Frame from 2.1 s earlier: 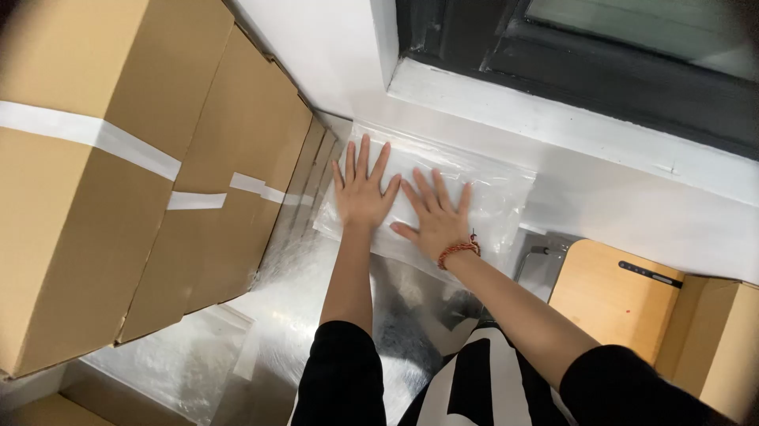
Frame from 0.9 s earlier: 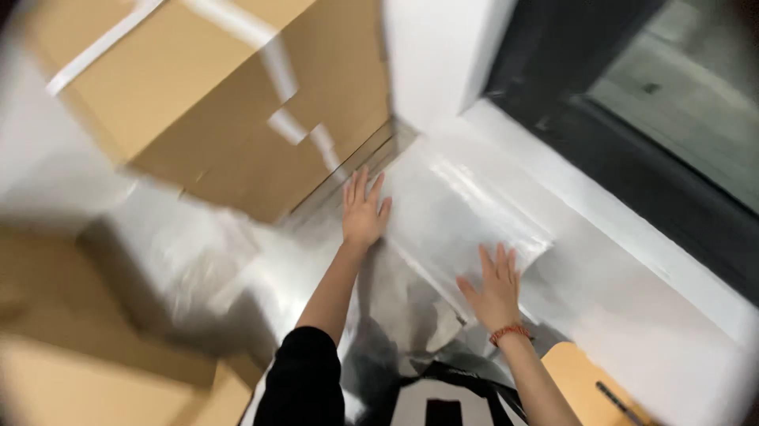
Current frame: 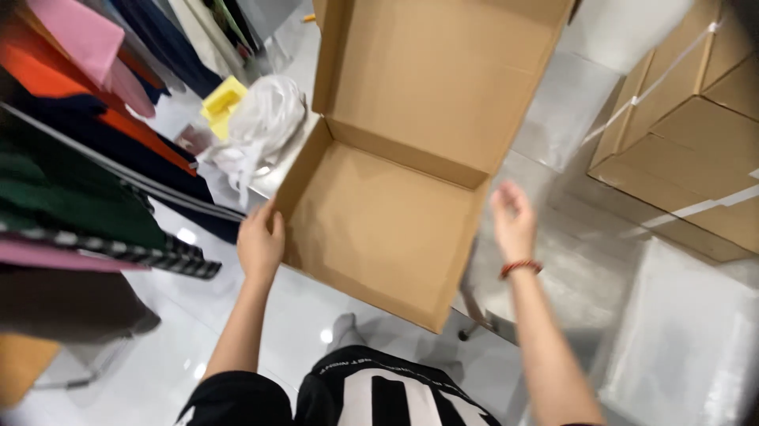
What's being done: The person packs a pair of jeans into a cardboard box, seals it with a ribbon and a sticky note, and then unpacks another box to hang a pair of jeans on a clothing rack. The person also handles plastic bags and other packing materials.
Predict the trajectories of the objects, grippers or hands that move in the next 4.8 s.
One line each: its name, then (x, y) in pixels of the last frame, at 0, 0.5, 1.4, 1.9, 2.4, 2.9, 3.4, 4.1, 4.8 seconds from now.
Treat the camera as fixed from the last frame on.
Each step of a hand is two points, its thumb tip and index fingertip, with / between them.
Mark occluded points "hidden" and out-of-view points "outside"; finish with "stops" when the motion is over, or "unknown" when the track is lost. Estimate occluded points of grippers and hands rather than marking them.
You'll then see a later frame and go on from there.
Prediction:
plain cardboard mailer box: (391, 195) (401, 194) (396, 191) (396, 188) (395, 166) (400, 162) (393, 165) (409, 163) (413, 74)
left hand: (278, 213)/(275, 197) (276, 203)/(281, 187) (282, 164)/(299, 160) (292, 184)/(295, 162) (176, 71)/(244, 63) (175, 65)/(230, 47) (190, 71)/(239, 67) (228, 101)/(237, 63) outside
right hand: (495, 195)/(506, 184) (522, 131)/(518, 146) (492, 313)/(504, 259) (463, 295)/(469, 278) (520, 244)/(557, 197) (534, 239)/(547, 205) (537, 225)/(551, 190) (513, 221)/(559, 198) (483, 186)/(556, 146)

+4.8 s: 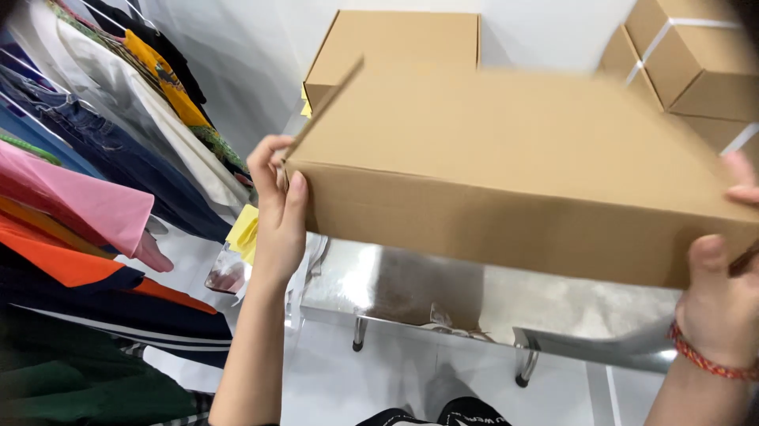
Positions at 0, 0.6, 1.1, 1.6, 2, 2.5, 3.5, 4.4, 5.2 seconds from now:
plain cardboard mailer box: (510, 166) (419, 54) (388, 15) (400, 14) (402, 108) stops
cardboard gift box: (702, 53) (702, 53) (702, 53) (702, 53) (702, 53) (702, 53) outside (724, 139) (522, 265)
yellow sticky note: hidden hidden hidden hidden hidden outside outside (718, 108) (525, 245)
white ribbon: (674, 24) (674, 24) (674, 24) (674, 24) (674, 24) (674, 24) (674, 24) (727, 119) (520, 258)
left hand: (296, 175)/(288, 143) (322, 109)/(280, 83) (330, 78)/(289, 53) (333, 76)/(289, 51) (474, 99)/(477, 58) (708, 125)/(690, 139) (746, 51)/(678, 105) (567, 157)/(559, 167) (436, 293)/(412, 293)
right hand: (711, 245)/(728, 196) (516, 109)/(547, 70) (448, 76)/(474, 45) (466, 92)/(499, 62) (597, 144)/(600, 130) outside outside outside (590, 267)/(605, 258)

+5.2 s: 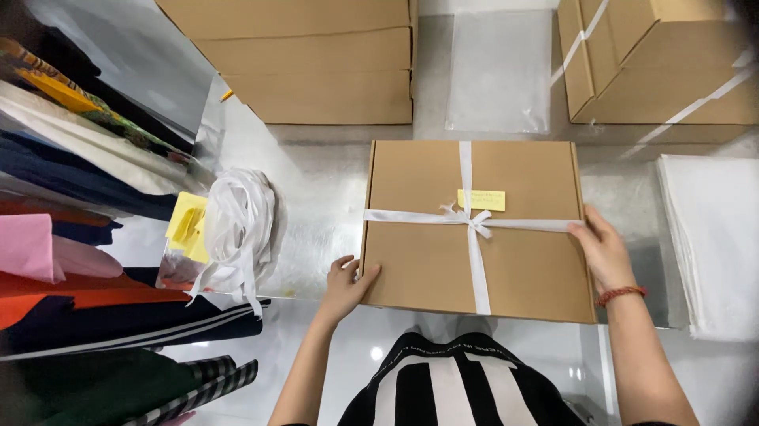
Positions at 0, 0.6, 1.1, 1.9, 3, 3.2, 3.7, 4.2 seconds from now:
yellow sticky note: (482, 200) (478, 199) (519, 217) (488, 235) (462, 296) (463, 292) (482, 278) (479, 276)
left hand: (384, 266)/(366, 262) (413, 252)/(407, 232) (495, 235)/(493, 213) (483, 241)/(474, 221) (457, 315)/(455, 271) (458, 307)/(462, 273) (469, 297)/(468, 263) (461, 294)/(459, 266)
right hand: (554, 219)/(574, 202) (489, 208)/(502, 200) (539, 229)/(543, 230) (516, 257)/(509, 255) (483, 298)/(484, 276) (483, 290)/(483, 268) (502, 291)/(509, 258) (491, 291)/(500, 265)

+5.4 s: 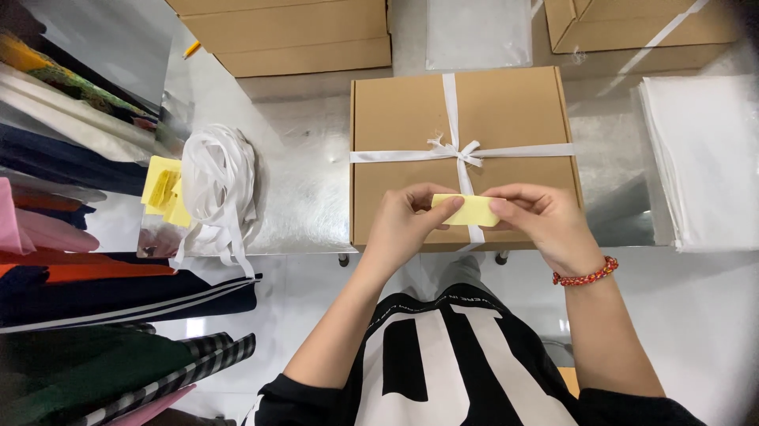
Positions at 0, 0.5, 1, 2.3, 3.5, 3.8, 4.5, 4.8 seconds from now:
yellow sticky note: (466, 211) (443, 217) (380, 224) (205, 234) (196, 209) stops
left hand: (461, 205)/(460, 197) (432, 208)/(432, 205) (363, 219)/(367, 213) (197, 231)/(195, 234) (190, 209)/(178, 223) (174, 203)/(163, 198) (193, 198)/(187, 193) (194, 197)/(183, 192)
right hand: (491, 204)/(485, 195) (446, 210)/(444, 205) (391, 211)/(390, 206) (215, 219)/(213, 203) (224, 197)/(227, 192) (226, 197)/(230, 191) (234, 192)/(237, 190) (235, 192)/(237, 189)

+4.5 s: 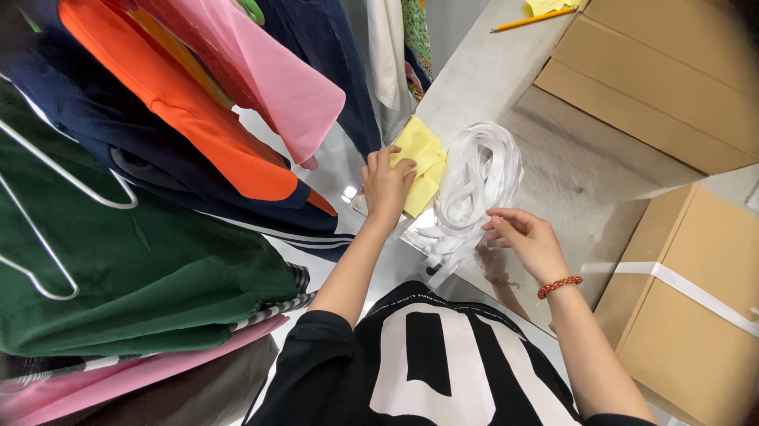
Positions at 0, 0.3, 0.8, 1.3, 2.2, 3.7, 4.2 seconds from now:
white ribbon: (694, 291) (694, 291) (694, 291) (694, 291) (689, 296) (673, 284) (694, 289)
left hand: (413, 175)/(411, 168) (412, 175)/(407, 164) (413, 165)/(407, 165) (432, 144)/(435, 139) (732, 319)/(740, 308) (757, 362)/(737, 335) (740, 356)/(741, 350)
right hand: (493, 219)/(487, 213) (493, 219)/(488, 212) (490, 218)/(484, 212) (527, 237)/(524, 226) (754, 348)/(754, 346) (726, 396)/(729, 393) outside

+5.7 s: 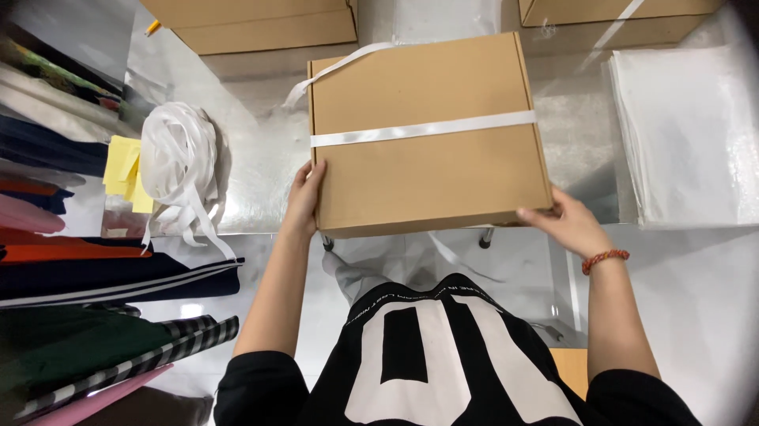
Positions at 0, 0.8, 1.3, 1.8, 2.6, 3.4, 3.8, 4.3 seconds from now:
cardboard gift box: (427, 133) (476, 132) (506, 179) (558, 174) (479, 103) outside stops
white ribbon: (425, 128) (445, 126) (470, 136) (289, 151) (226, 287) outside outside outside
left hand: (323, 158)/(315, 162) (404, 142)/(394, 153) (489, 125)/(474, 123) (245, 103)/(256, 111) (200, 278)/(214, 273) outside outside outside
right hand: (511, 211)/(528, 186) (513, 171)/(558, 171) (581, 183)/(619, 158) (664, 175)/(666, 135) (512, 176)/(537, 168) outside outside outside

